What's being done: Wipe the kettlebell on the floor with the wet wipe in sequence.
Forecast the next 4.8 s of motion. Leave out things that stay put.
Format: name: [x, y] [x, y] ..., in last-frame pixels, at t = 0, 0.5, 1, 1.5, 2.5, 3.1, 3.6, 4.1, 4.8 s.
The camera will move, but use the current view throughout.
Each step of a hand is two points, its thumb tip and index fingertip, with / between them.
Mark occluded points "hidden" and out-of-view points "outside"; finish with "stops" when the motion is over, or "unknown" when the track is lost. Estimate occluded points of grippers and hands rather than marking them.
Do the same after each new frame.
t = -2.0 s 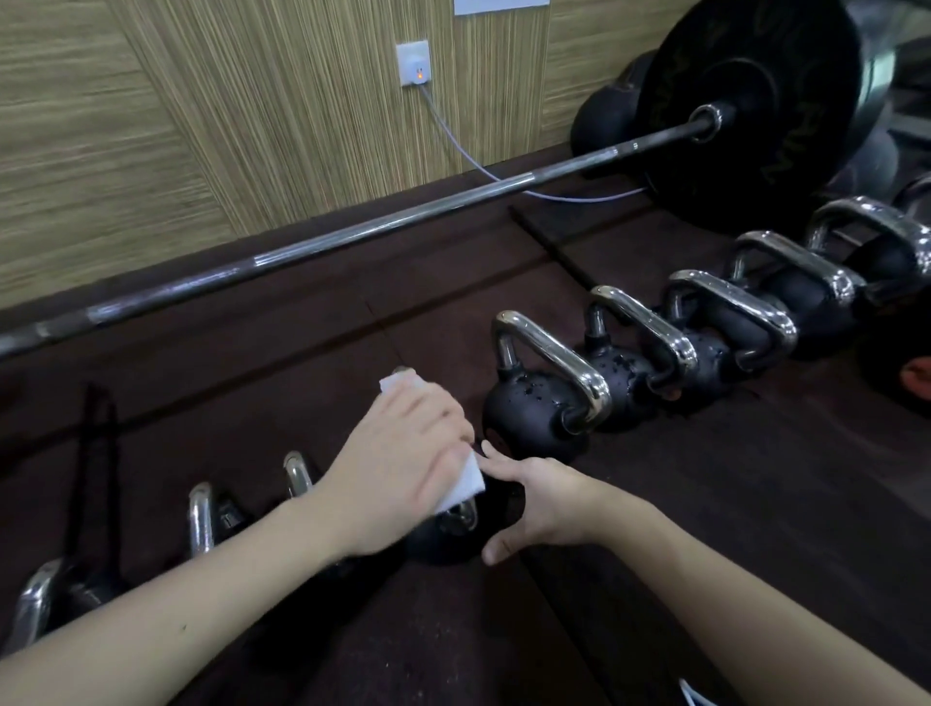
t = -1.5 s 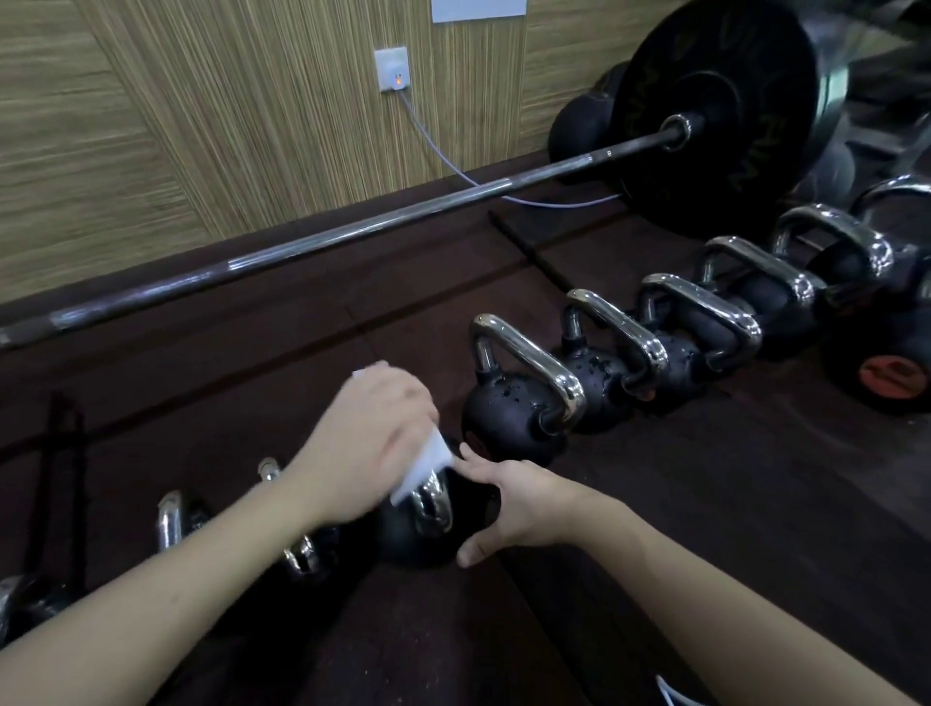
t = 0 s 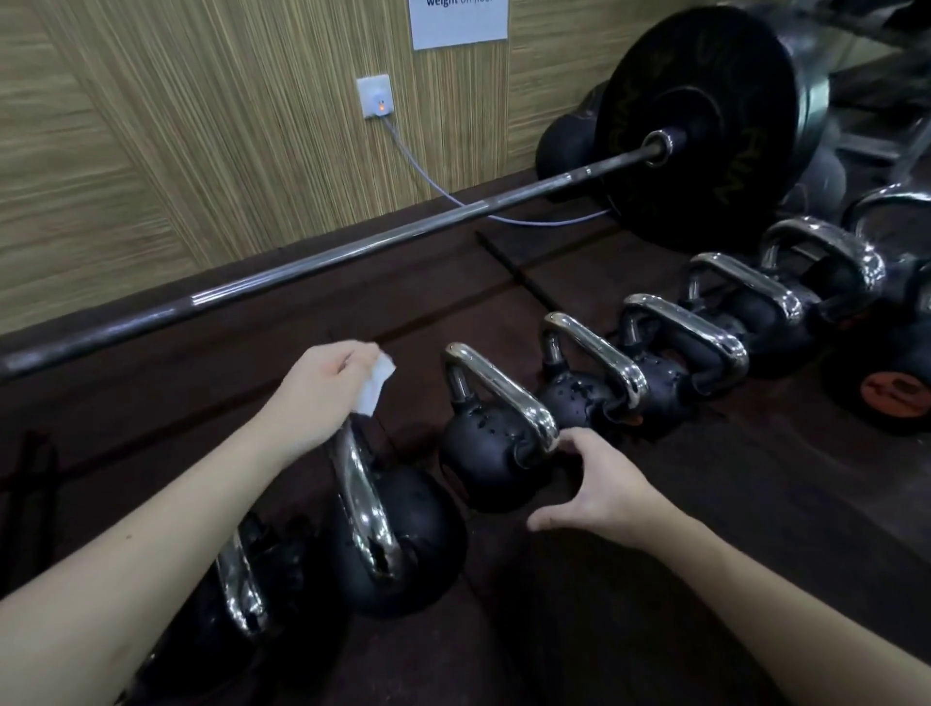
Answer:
white wet wipe: [375, 383] [497, 371] [480, 359] [515, 389] [496, 364] [542, 433] [555, 450] [509, 394] [505, 314]
left hand: [375, 352]/[367, 394] [481, 344]/[478, 376] [465, 331]/[459, 353] [503, 354]/[490, 377] [478, 340]/[476, 358] [554, 402]/[530, 410] [562, 431]/[536, 437] [510, 364]/[489, 388] [505, 291]/[496, 336]
right hand: [526, 530]/[544, 444] [521, 515]/[527, 439] [521, 509]/[523, 429] [524, 508]/[522, 431] [524, 509]/[526, 426] [518, 504]/[525, 459] [531, 506]/[540, 467] [525, 505]/[526, 424] [597, 473]/[613, 423]

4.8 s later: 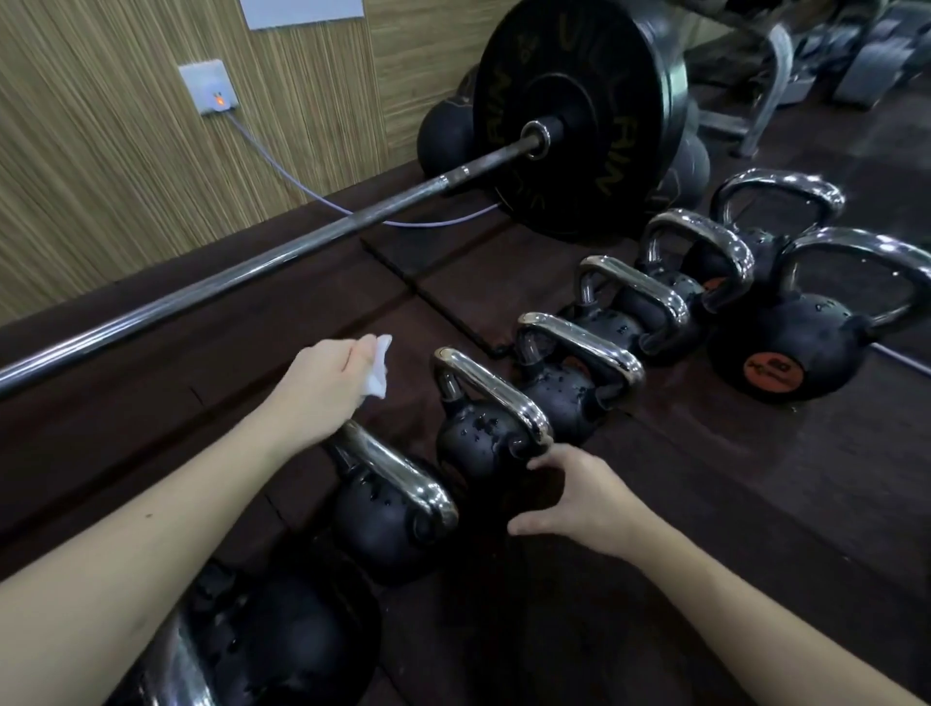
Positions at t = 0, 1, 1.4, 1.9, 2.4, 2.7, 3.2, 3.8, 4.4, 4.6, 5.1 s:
white wet wipe: [378, 367] [489, 377] [482, 359] [538, 417] [550, 433] [486, 359] [551, 430] [528, 415] [489, 367] [535, 421] [504, 383]
left hand: [373, 341]/[371, 394] [549, 448]/[535, 440] [488, 363]/[481, 393] [530, 394]/[515, 403] [547, 409]/[527, 425] [477, 336]/[468, 365] [540, 404]/[525, 420] [523, 385]/[515, 402] [469, 336]/[468, 356] [522, 392]/[510, 411] [501, 364]/[484, 381]
right hand: [507, 534]/[521, 460] [511, 509]/[516, 467] [517, 497]/[515, 453] stops

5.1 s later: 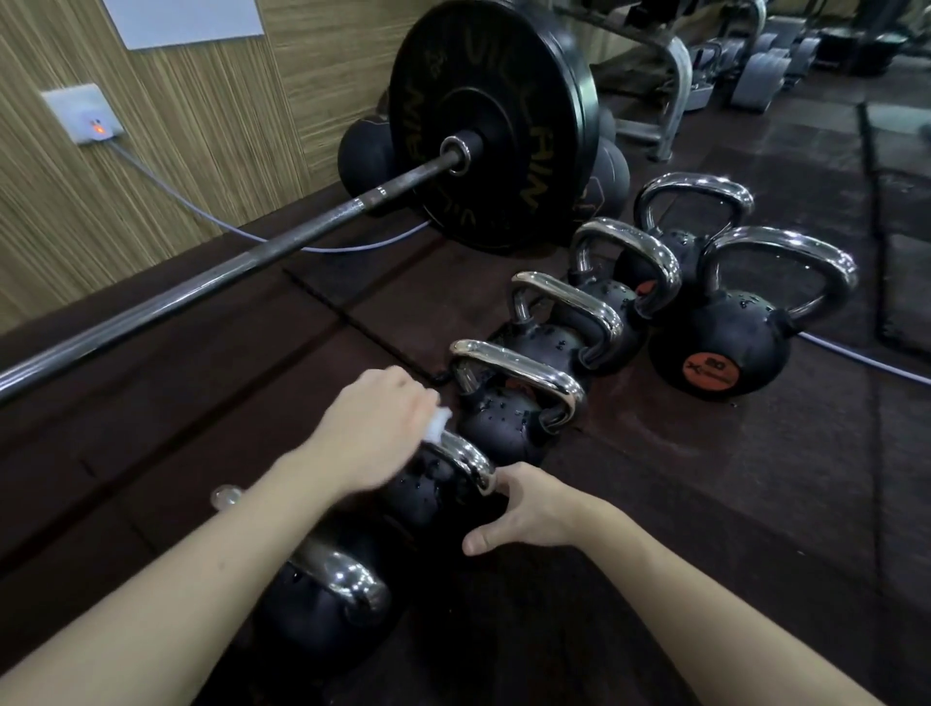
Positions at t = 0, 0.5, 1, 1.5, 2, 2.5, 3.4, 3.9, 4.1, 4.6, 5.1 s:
white wet wipe: [436, 424] [417, 401] [423, 412] [442, 432] [467, 453] [422, 336] [554, 377] [514, 358] [496, 356] [544, 373] [487, 355]
left hand: [429, 406]/[417, 422] [407, 386]/[407, 411] [398, 390]/[393, 415] [415, 406]/[418, 434] [463, 438]/[458, 449] [405, 320]/[418, 363] [553, 364]/[536, 367] [598, 396]/[568, 412] [539, 354]/[528, 363] [588, 394]/[566, 390] [528, 360]/[511, 371]
right hand: [459, 547]/[467, 502] [458, 551]/[465, 503] [464, 546]/[466, 500] [458, 549]/[461, 496] [468, 552]/[466, 488] [507, 486]/[547, 453] [532, 477]/[533, 442] [536, 471]/[536, 444] [532, 472]/[536, 444] [527, 466]/[532, 431] [532, 457]/[536, 441]

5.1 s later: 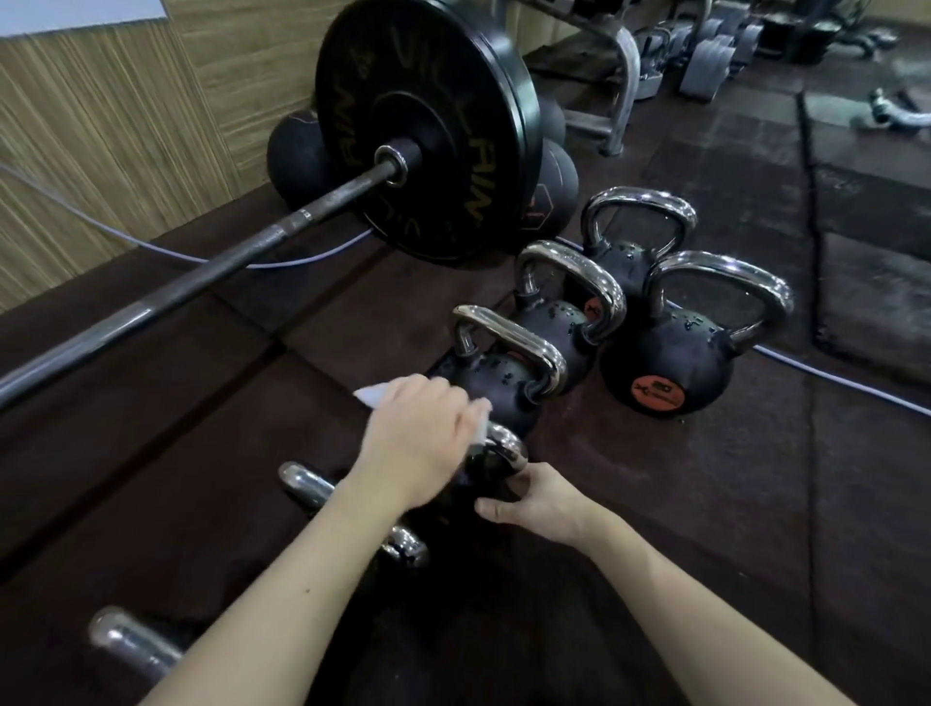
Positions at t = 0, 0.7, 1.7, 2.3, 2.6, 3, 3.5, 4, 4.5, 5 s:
white wet wipe: [425, 408] [446, 401] [411, 373] [499, 320] [518, 337] [478, 307] [497, 310] [496, 310] [473, 299] [493, 305]
left hand: [468, 413]/[453, 420] [421, 390]/[426, 415] [397, 353]/[397, 400] [492, 297]/[495, 307] [558, 354]/[545, 357] [539, 331]/[525, 352] [553, 342]/[539, 355] [550, 334]/[538, 357] [518, 321]/[509, 346] [485, 292]/[487, 319]
right hand: [478, 509]/[482, 490] [472, 512]/[471, 482] [546, 435]/[551, 388] [544, 428]/[517, 352] [556, 427]/[517, 371] [555, 428]/[515, 358] [554, 427]/[516, 363] [551, 421]/[517, 358] [538, 408]/[515, 351] [536, 404]/[516, 348]

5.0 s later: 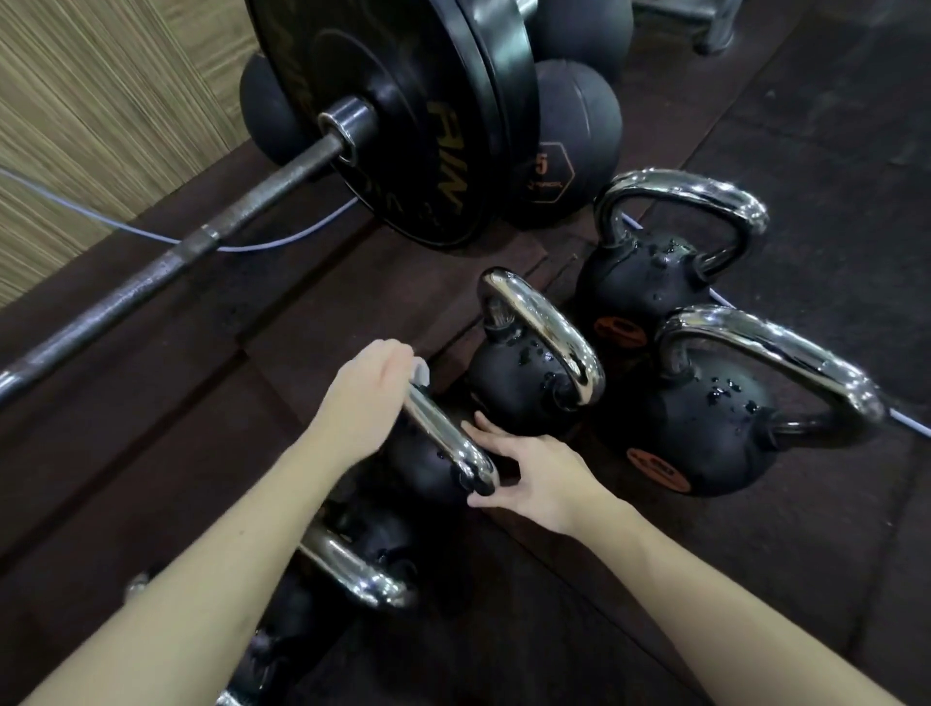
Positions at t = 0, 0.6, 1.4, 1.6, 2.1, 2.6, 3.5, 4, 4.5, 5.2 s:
white wet wipe: [419, 371] [428, 378] [426, 405] [428, 385] [533, 296] [542, 331] [533, 287] [540, 341] [521, 279] [531, 285]
left hand: [407, 355]/[410, 390] [406, 366]/[409, 384] [467, 441]/[459, 414] [413, 364]/[434, 398] [565, 300]/[570, 299] [587, 409]/[593, 392] [532, 300]/[532, 313] [589, 407]/[588, 387] [520, 264]/[529, 281] [537, 277]/[531, 294]
right hand: [468, 497]/[460, 414] [470, 498]/[462, 419] [506, 495]/[505, 421] [569, 478]/[576, 430] [541, 420]/[568, 381] [563, 421]/[572, 394] [556, 438]/[563, 355] [557, 429]/[570, 402] [556, 437]/[573, 344] [556, 436]/[565, 352]

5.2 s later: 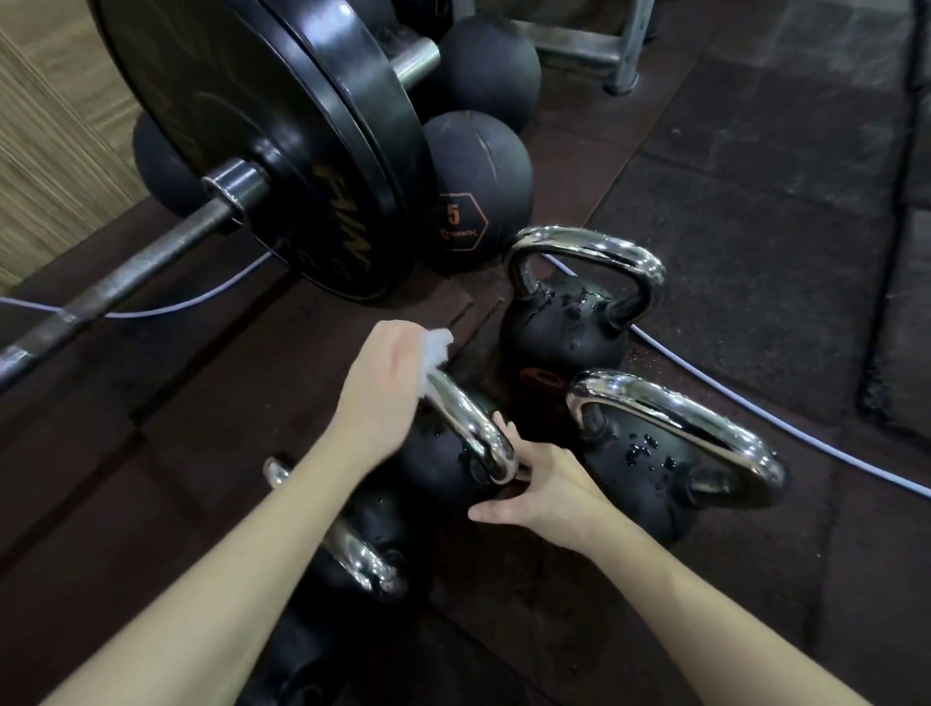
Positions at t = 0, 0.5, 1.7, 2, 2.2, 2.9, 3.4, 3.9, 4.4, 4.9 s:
white wet wipe: [433, 355] [431, 354] [461, 410] [463, 371] [495, 342] [701, 436] [621, 374] [750, 446] [674, 416] [662, 386]
left hand: [438, 347]/[436, 364] [419, 349]/[412, 361] [492, 426]/[490, 424] [443, 356]/[466, 381] [473, 316]/[481, 315] [764, 478]/[749, 450] [607, 361]/[629, 394] [722, 437]/[705, 447] [778, 474]/[766, 488] [665, 365]/[655, 400]
right hand: [474, 515]/[481, 417] [471, 519]/[481, 445] [482, 502]/[484, 467] [498, 513]/[520, 439] [629, 547]/[661, 546] [682, 524]/[704, 517] [670, 535]/[694, 450] [668, 536]/[679, 480] [695, 514]/[695, 514] [675, 531]/[688, 461]

